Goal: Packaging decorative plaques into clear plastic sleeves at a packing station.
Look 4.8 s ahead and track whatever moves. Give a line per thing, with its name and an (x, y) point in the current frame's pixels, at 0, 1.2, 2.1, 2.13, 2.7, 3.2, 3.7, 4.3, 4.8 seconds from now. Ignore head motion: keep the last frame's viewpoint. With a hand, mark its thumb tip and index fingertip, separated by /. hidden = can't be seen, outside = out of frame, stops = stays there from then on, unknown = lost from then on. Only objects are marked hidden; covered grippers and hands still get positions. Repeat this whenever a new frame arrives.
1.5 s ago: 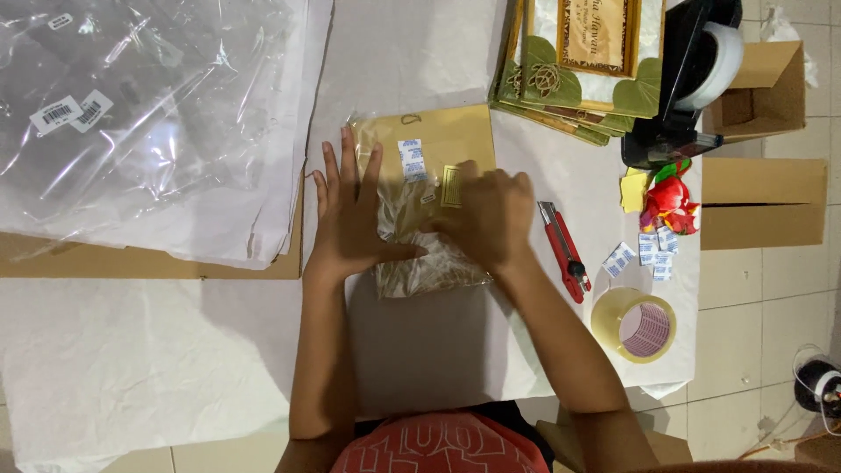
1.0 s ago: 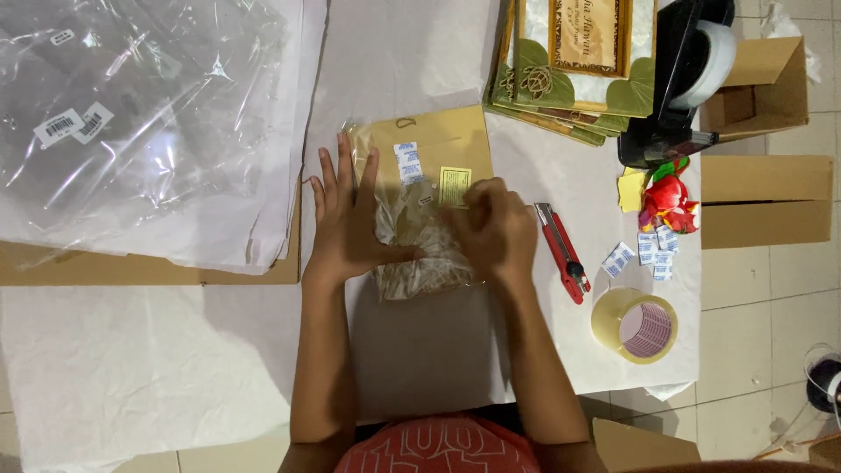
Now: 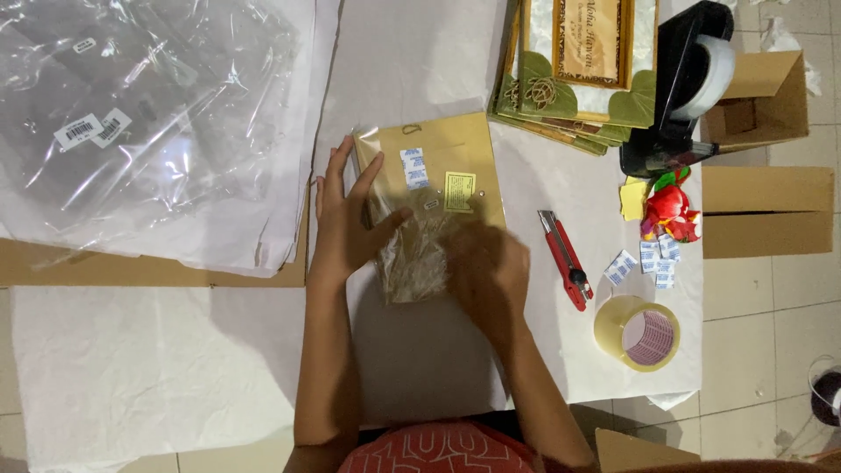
green-cornered Aloha Hawaii plaque: (428, 206) (464, 101) (420, 115) (419, 114) (398, 97) (407, 113) (395, 98) (403, 93) (403, 97)
left hand: (411, 214)/(381, 156) (358, 172)/(356, 138) (365, 178)/(355, 142) (364, 177)/(356, 142) (358, 165)/(335, 130) (308, 147)/(339, 123) (306, 156)/(335, 133) (267, 170)/(330, 164) (262, 160)/(300, 122)
right hand: (449, 250)/(459, 232) (526, 91)/(568, 22) (465, 36)/(454, 2) (474, 28)/(458, 1) (510, 128)/(520, 94) (509, 119)/(518, 92) (469, 145)/(492, 85) (483, 170)/(506, 104) (478, 181)/(509, 106)

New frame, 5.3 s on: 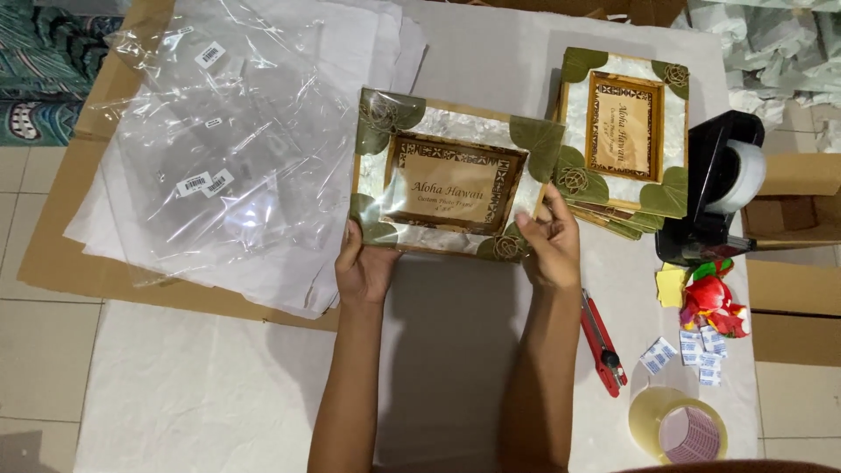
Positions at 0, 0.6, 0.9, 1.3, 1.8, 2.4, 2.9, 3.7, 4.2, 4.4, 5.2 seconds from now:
left hand: (353, 220)/(365, 199) (344, 216)/(358, 197) (349, 217)/(362, 197) (356, 211)/(361, 183) (345, 207)/(362, 196) (333, 203)/(354, 189) (344, 213)/(359, 193) (359, 213)/(384, 197) (345, 213)/(381, 196) (347, 211)/(379, 196) (348, 219)/(376, 207)
right hand: (523, 222)/(543, 183) (545, 195)/(583, 158) (537, 196)/(572, 163) (568, 184)/(600, 153) (539, 202)/(547, 176) (518, 231)/(522, 193) (509, 244)/(510, 205) (518, 239)/(515, 206) (525, 223)/(523, 204) (534, 212)/(532, 200) (532, 212)/(533, 195)

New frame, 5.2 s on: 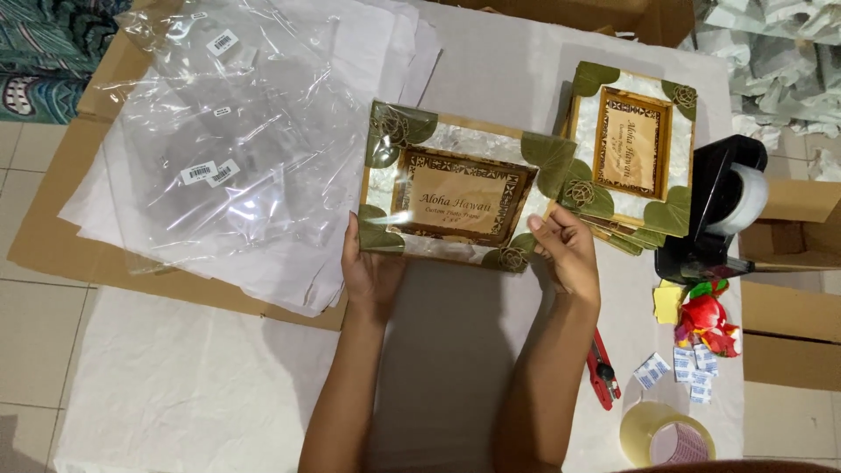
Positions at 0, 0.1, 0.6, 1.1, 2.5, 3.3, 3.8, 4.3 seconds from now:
green-cornered Aloha Hawaii plaque: (461, 192) (463, 193) (461, 138) (463, 124) (485, 127) (482, 107) stops
left hand: (353, 217)/(382, 206) (355, 217)/(382, 206) (324, 219)/(379, 187) (347, 211)/(388, 185) (359, 217)/(387, 187) (359, 218)/(387, 191) (405, 241)/(413, 224) (327, 287)/(312, 252)
right hand: (536, 221)/(538, 204) (535, 222)/(537, 202) (525, 205)/(530, 190) (476, 194)/(485, 176) (484, 185)/(482, 192) (476, 196)/(477, 179) (471, 211)/(463, 205) (355, 257)/(345, 232)

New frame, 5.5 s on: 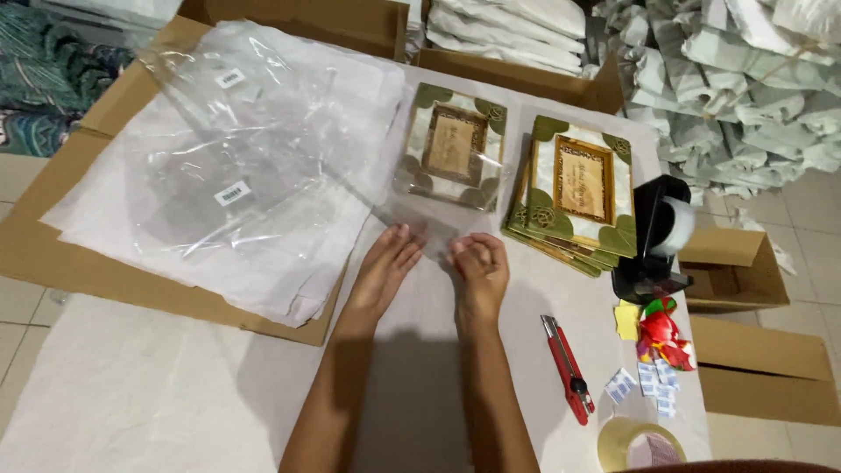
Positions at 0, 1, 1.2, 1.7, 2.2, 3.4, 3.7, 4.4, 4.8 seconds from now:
green-cornered Aloha Hawaii plaque: (582, 181) (582, 181) (582, 181) (578, 198) (575, 200) (439, 214) (440, 212) (495, 237) (487, 235)
clear plastic sleeve: (407, 197) (426, 203) (430, 212) (438, 216) (436, 216) (357, 184) stops
left hand: (404, 232)/(408, 219) (416, 236)/(406, 225) (421, 240)/(413, 230) (427, 241)/(417, 233) (426, 240)/(414, 231) (378, 213)/(397, 206) (391, 229)/(389, 218) (324, 214)/(323, 186) (335, 212)/(337, 190)
right hand: (459, 245)/(474, 239) (551, 249)/(556, 245) (537, 251)/(570, 212) (540, 260)/(548, 231) (588, 255)/(590, 268) (462, 283)/(481, 255) (493, 267)/(497, 258) (549, 269)/(558, 257) (540, 266)/(549, 255)

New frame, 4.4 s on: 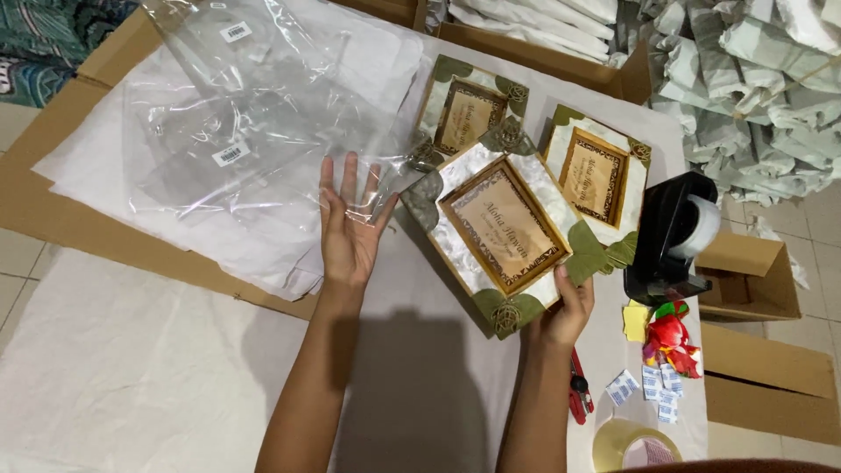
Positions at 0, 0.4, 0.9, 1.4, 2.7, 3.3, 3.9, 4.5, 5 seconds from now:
green-cornered Aloha Hawaii plaque: (505, 227) (496, 224) (510, 220) (476, 220) (468, 300) (468, 301) (478, 303) (463, 309) (456, 312)
clear plastic sleeve: (364, 155) (363, 156) (360, 160) (381, 179) (381, 163) (383, 158) (401, 151) (441, 161) (462, 171)
left hand: (327, 188)/(328, 159) (339, 188)/(343, 164) (335, 187)/(341, 166) (352, 188)/(369, 168) (352, 183)/(376, 164) (380, 198)/(346, 169) (414, 211)/(384, 171) (424, 216)/(406, 180) (443, 234)/(426, 188)
right hand: (562, 264)/(572, 252) (553, 260)/(563, 249) (559, 264)/(560, 248) (529, 259)/(538, 238) (516, 291)/(518, 269) (514, 290)/(517, 271) (530, 294)/(532, 283) (522, 294)/(519, 280) (499, 294)/(509, 270)

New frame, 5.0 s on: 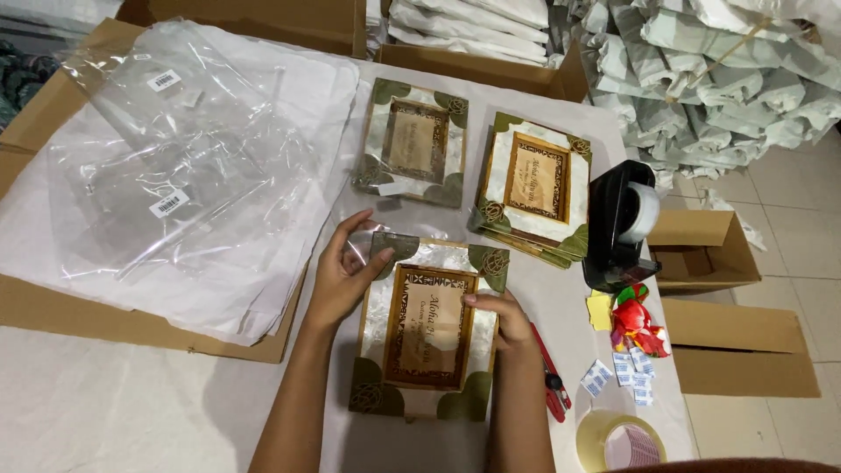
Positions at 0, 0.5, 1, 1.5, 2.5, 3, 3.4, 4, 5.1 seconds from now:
green-cornered Aloha Hawaii plaque: (430, 327) (428, 326) (423, 322) (422, 321) (425, 323) (459, 273) (459, 267) (468, 274) (458, 275)
clear plastic sleeve: (405, 191) (403, 174) (403, 189) (422, 213) (431, 238) (449, 218) (455, 212) (466, 215) (458, 219)
left hand: (394, 255)/(372, 212) (376, 243)/(364, 204) (379, 242)/(375, 209) (378, 240)/(377, 211) (382, 244)/(383, 214) (397, 247)/(391, 208) (399, 246)/(392, 235) (387, 233)/(402, 204) (397, 253)/(403, 214)
right hand: (468, 303)/(477, 277) (468, 298)/(475, 272) (460, 290)/(463, 267) (504, 249)/(490, 230) (510, 257)/(505, 246) (564, 279)/(567, 262) (568, 271)/(570, 257) (566, 270)/(566, 254) (562, 279)/(569, 264)

